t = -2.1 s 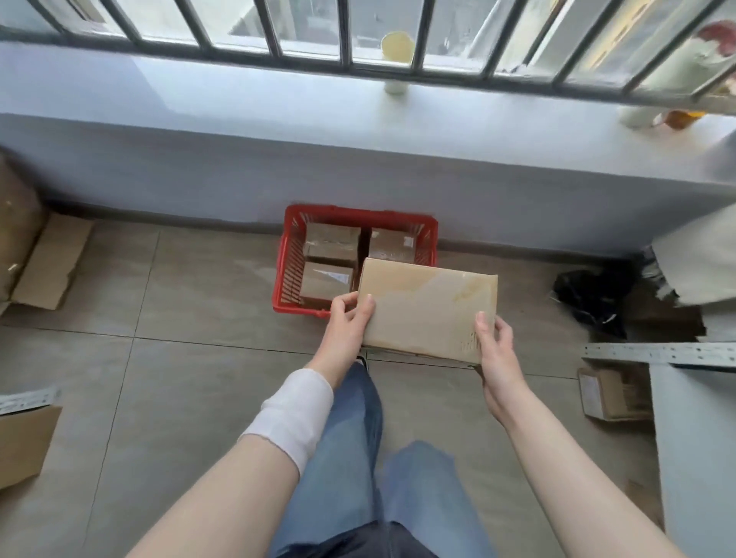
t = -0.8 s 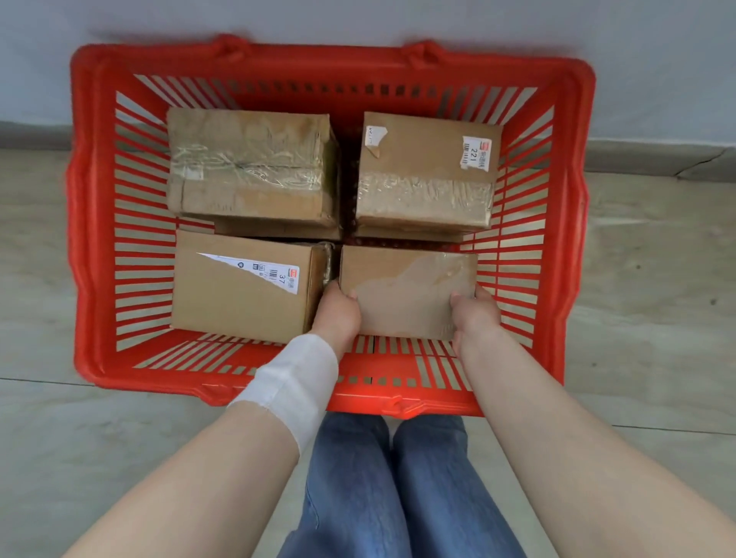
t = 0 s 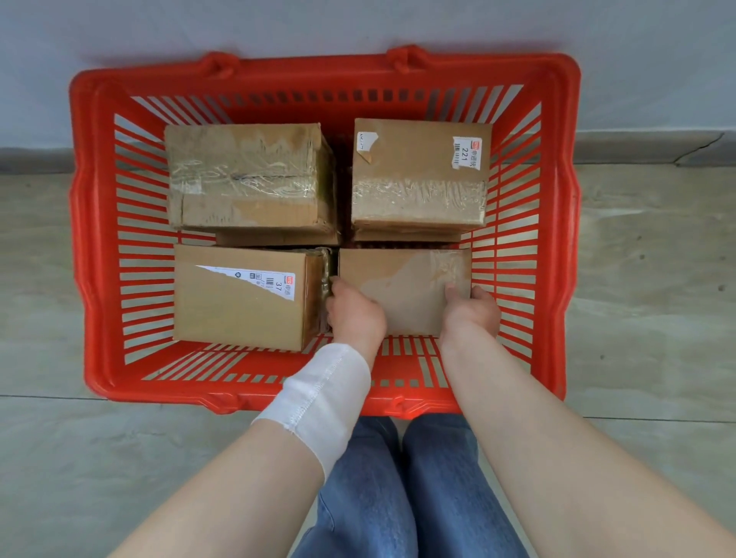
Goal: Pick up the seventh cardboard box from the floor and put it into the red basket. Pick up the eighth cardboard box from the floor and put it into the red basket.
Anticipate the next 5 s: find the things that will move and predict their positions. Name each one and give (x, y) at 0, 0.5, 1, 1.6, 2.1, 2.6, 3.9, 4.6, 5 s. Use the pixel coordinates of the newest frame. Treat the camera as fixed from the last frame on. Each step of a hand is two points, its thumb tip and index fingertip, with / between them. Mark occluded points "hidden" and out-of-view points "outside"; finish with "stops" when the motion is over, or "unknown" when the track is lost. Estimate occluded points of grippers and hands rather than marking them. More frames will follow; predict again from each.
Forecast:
left hand: (365, 304)/(338, 280) (385, 287)/(347, 277) unknown

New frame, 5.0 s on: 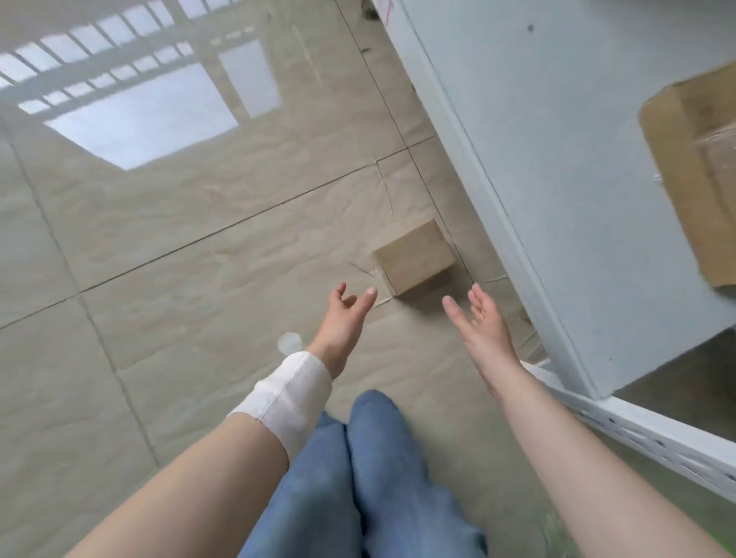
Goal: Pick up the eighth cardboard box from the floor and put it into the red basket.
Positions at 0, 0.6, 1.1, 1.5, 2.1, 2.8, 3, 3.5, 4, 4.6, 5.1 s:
plain brown cardboard box: (414, 258) (413, 257) (387, 264) (291, 331) hidden hidden hidden hidden outside outside outside
left hand: (375, 286)/(345, 281) (395, 261)/(368, 251) (355, 268)/(351, 255) (187, 335)/(194, 293) unknown
right hand: (441, 298)/(471, 281) (429, 236)/(433, 238) (413, 248)/(415, 244) (355, 283)/(377, 258) unknown

